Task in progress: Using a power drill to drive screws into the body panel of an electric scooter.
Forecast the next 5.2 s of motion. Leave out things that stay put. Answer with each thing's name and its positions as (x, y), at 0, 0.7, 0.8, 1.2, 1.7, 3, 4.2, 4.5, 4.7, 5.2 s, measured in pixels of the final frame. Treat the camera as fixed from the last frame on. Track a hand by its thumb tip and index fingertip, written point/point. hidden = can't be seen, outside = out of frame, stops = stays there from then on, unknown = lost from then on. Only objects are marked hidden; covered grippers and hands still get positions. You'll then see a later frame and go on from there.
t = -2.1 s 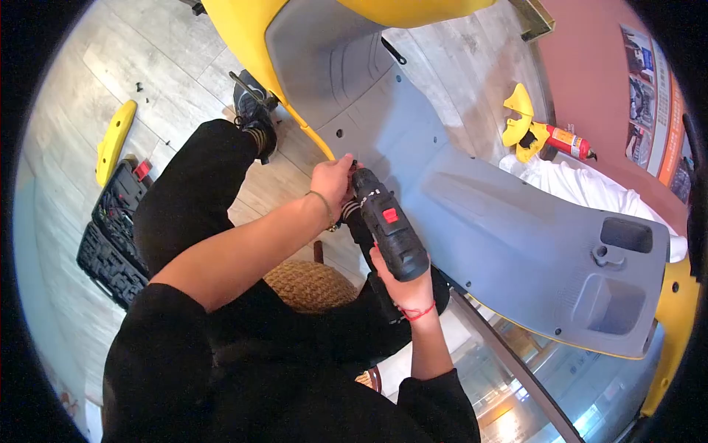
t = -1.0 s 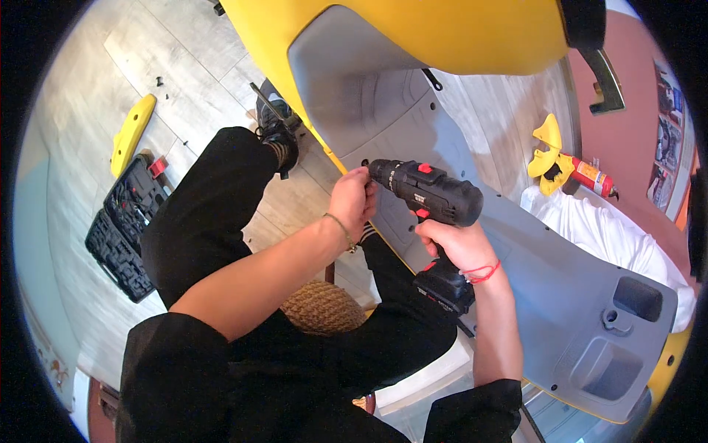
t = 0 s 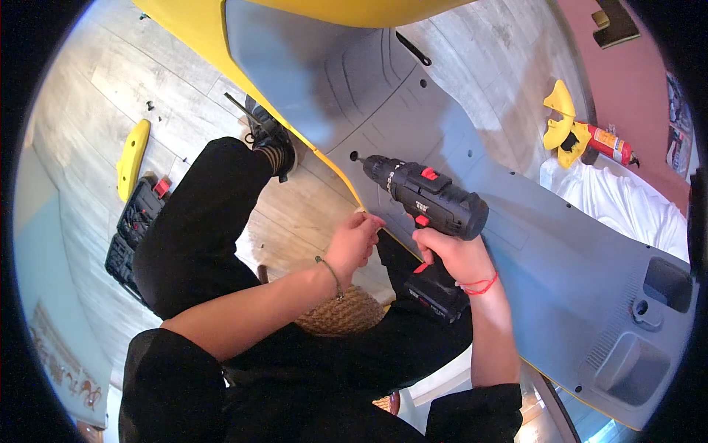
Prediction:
black and red cordless drill: (434, 200) (428, 187) (429, 185) (426, 180) (418, 178) (406, 170) (439, 339) (424, 341) stops
left hand: (376, 222)/(382, 224) (389, 227)/(395, 232) (390, 228)/(396, 233) (399, 284)/(399, 290) (401, 290)/(398, 293) (403, 303)/(410, 310) (392, 250)/(395, 259) (399, 241)/(407, 247) (406, 247)/(413, 254) (404, 248)/(414, 252)
right hand: (417, 235)/(416, 224) (417, 220)/(418, 216) (418, 219)/(419, 215) (420, 217)/(417, 208) (414, 217)/(412, 206) (417, 201)/(423, 184) (411, 358)/(414, 336) (395, 362)/(400, 338) (394, 361)/(399, 338) (400, 361)/(406, 337)

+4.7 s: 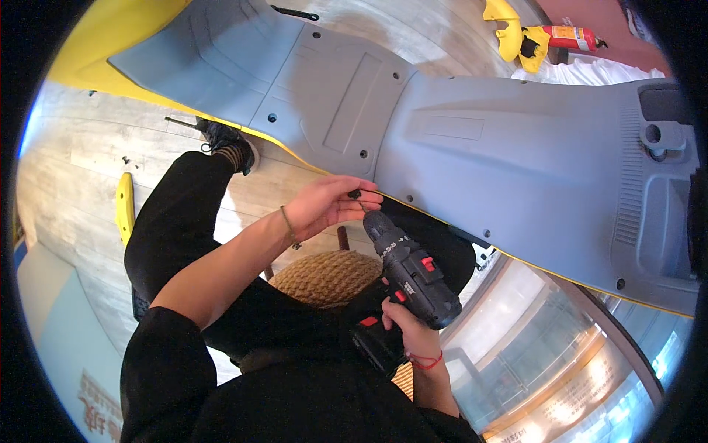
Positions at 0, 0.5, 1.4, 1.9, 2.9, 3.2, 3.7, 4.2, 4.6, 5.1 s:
black and red cordless drill: (414, 277) (419, 278) (424, 273) (424, 271) (398, 261) (396, 258) (420, 234) (420, 207) (428, 202) (422, 233)
small black screw: (355, 194) (356, 195) (371, 192) (371, 195) (362, 190) (371, 186) (377, 171) (370, 167) hidden hidden
left hand: (356, 179)/(372, 187) (355, 182)/(372, 184) (364, 190)/(376, 187) (366, 195)/(378, 191) (363, 181)/(364, 184) (367, 177)/(370, 182) (369, 161)/(380, 172) (368, 164)/(374, 176) (359, 177)/(366, 182) (364, 165)/(361, 157)
right hand: (385, 307)/(387, 281) (390, 305)/(393, 277) (395, 300)/(396, 272) (393, 299)/(397, 272) (372, 287)/(377, 278) (373, 282)/(380, 274) (399, 262)/(402, 257) (404, 237)/(406, 227) (412, 233)/(414, 230) (396, 258)/(396, 237)

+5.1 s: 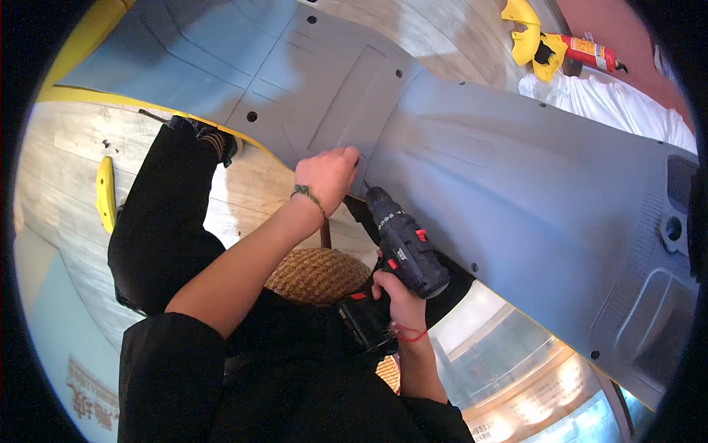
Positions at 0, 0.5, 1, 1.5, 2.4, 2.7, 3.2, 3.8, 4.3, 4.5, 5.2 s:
black and red cordless drill: (407, 251) (413, 258) (409, 264) (410, 263) (407, 259) (408, 248) (413, 221) (419, 214) (418, 205) (417, 203) (426, 196)
small black screw: hidden hidden (363, 172) (365, 178) (361, 176) (359, 177) (355, 167) (354, 164) stops
left hand: (353, 169)/(351, 160) (350, 142)/(344, 145) (356, 161)/(362, 165) (356, 164)/(367, 168) (355, 172)/(366, 167) (352, 181)/(358, 172) (354, 177)/(355, 161) (356, 169)/(356, 160) (351, 162)/(349, 158) (329, 156)/(333, 156) (345, 178)/(347, 178)
right hand: (378, 275)/(379, 252) (382, 282)/(383, 260) (378, 289)/(382, 263) (379, 287)/(382, 266) (375, 284)/(380, 277) (379, 276)/(383, 265) (392, 253)/(394, 246) (398, 248)/(397, 229) (397, 240)/(395, 225) (398, 237)/(396, 224) (408, 230)/(405, 221)

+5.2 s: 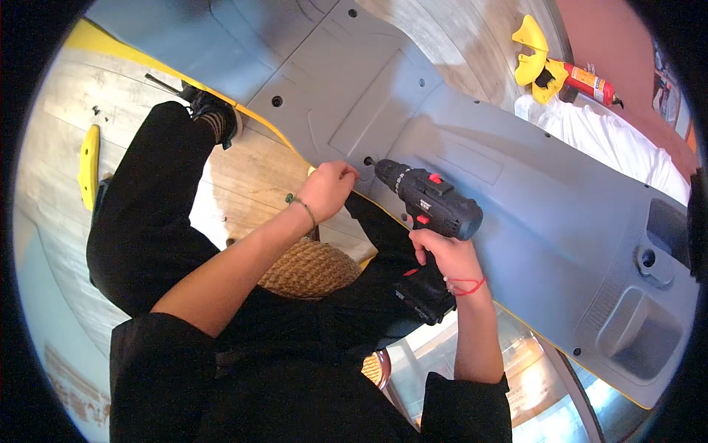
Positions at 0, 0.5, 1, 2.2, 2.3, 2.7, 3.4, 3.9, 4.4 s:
left hand: (352, 177)/(352, 176) (374, 180)/(367, 165) (377, 182)/(376, 168) (383, 266)/(381, 266) (385, 266)/(383, 267) (391, 269)/(388, 270) (395, 275)/(391, 275) (395, 279)/(392, 279) (395, 282)/(392, 281)

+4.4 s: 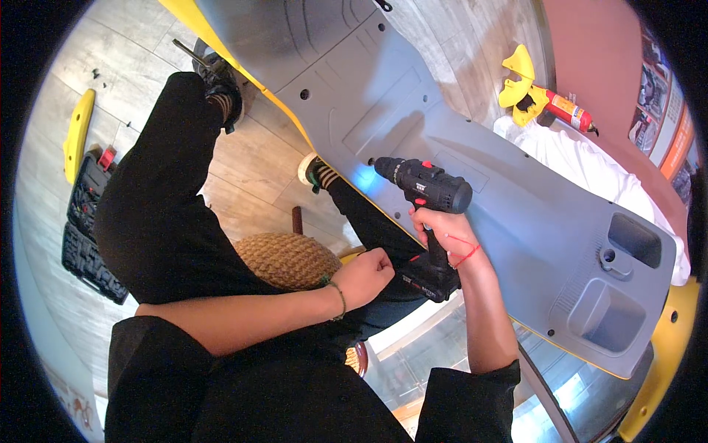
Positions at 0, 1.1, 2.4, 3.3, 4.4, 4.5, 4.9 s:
black and red cordless drill: (429, 188) (412, 193) (416, 319) (464, 319) (487, 211) (482, 200) (472, 197)
small black screw: hidden hidden hidden hidden (429, 116) (438, 112) (446, 114)
left hand: (390, 269)/(385, 269) (375, 269)/(379, 273) (353, 159)/(361, 162) (413, 201)/(403, 201) (431, 104)/(427, 115) (441, 102)/(437, 113) (449, 102)/(444, 114)
right hand: (415, 217)/(413, 212) (400, 217)/(402, 212) (394, 340)/(395, 318) (431, 340)/(431, 320) (470, 231)/(458, 209) (467, 218)/(454, 199) (454, 209)/(443, 194)

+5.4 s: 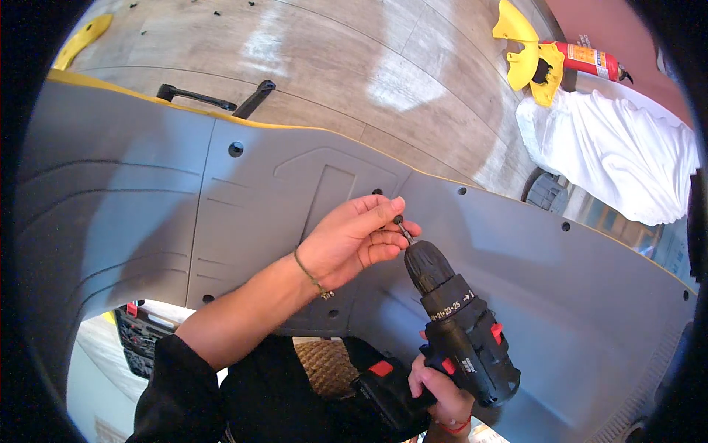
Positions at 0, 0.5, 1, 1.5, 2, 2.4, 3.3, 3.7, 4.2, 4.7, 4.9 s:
black and red cordless drill: (465, 338) (464, 338) (460, 338) (458, 341) (453, 324) (456, 316) (462, 332) (464, 336) (466, 335) (468, 336) (459, 335)
small black screw: (397, 219) (401, 219) (396, 225) (401, 234) (394, 219) (393, 222) hidden hidden hidden hidden hidden
left hand: (394, 195)/(400, 213) (398, 199)/(402, 217) (390, 213)/(398, 225) (398, 221)/(393, 220) (394, 233)/(398, 216) (387, 245)/(398, 214) (380, 244)/(382, 240) (391, 251)/(389, 250) (393, 258)/(390, 255) (391, 258)/(391, 251) (383, 254)/(384, 249)
right hand: (420, 375)/(422, 332) (419, 373)/(418, 341) (415, 371)/(412, 371) (420, 372)/(416, 378) (416, 365)/(414, 358) (417, 353)/(423, 349) (424, 363)/(425, 358) (423, 372)/(426, 363) (425, 374)/(432, 349) (431, 372)/(433, 357) (417, 373)/(424, 358)

